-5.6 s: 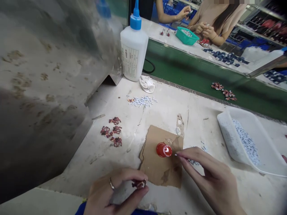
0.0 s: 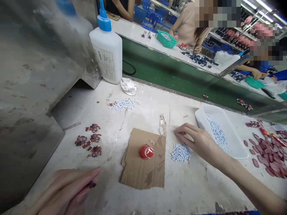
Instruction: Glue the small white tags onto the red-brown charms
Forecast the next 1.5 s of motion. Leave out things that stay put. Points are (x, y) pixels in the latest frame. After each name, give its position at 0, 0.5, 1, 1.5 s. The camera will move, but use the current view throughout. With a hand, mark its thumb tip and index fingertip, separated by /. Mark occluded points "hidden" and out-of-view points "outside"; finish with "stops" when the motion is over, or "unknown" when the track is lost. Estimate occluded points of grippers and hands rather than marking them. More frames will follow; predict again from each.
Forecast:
red-brown charm: hidden (117, 190) (123, 188) (142, 181)
small white tag: hidden (154, 153) (154, 153) (154, 168)
right hand: (177, 133)/(175, 136) (160, 155)/(155, 158) (159, 153)/(154, 158) (156, 170)/(153, 173)

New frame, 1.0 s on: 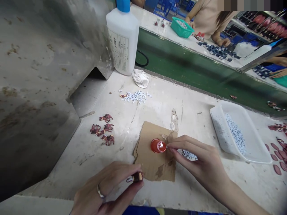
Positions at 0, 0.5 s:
red-brown charm: (137, 177) (157, 172)
small white tag: (166, 146) (169, 161)
left hand: (143, 187)/(142, 174) (156, 174)/(159, 172)
right hand: (172, 148)/(167, 151) (171, 163)/(170, 166)

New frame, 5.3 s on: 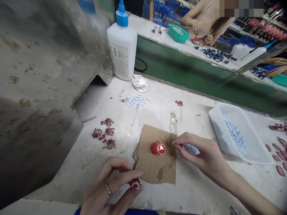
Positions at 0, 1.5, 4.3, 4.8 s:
red-brown charm: (135, 183) (154, 178) (181, 107) (181, 107)
small white tag: (172, 144) (164, 174) hidden hidden
left hand: (136, 179)/(138, 176) (164, 191)/(154, 178) unknown
right hand: (177, 145)/(173, 147) (168, 175)/(162, 178) (187, 161)/(183, 164) (182, 137)/(178, 139)

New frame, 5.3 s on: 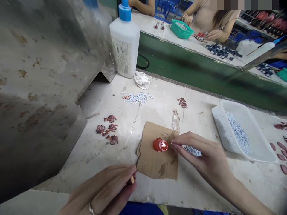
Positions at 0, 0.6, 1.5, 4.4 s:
red-brown charm: (131, 179) (139, 170) (156, 173) (188, 111)
small white tag: (171, 143) (168, 144) (160, 170) hidden
left hand: (128, 183)/(134, 170) (143, 176)/(141, 163) (157, 177)/(159, 171) unknown
right hand: (175, 144)/(172, 146) (175, 148)/(167, 150) (165, 180)/(155, 176) (174, 147)/(169, 151)

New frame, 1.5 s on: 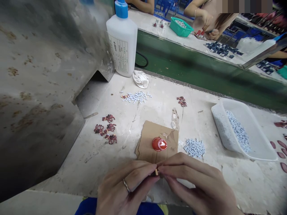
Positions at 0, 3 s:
red-brown charm: (155, 172) (187, 109)
right hand: (163, 179)/(153, 175) (173, 146)/(168, 150)

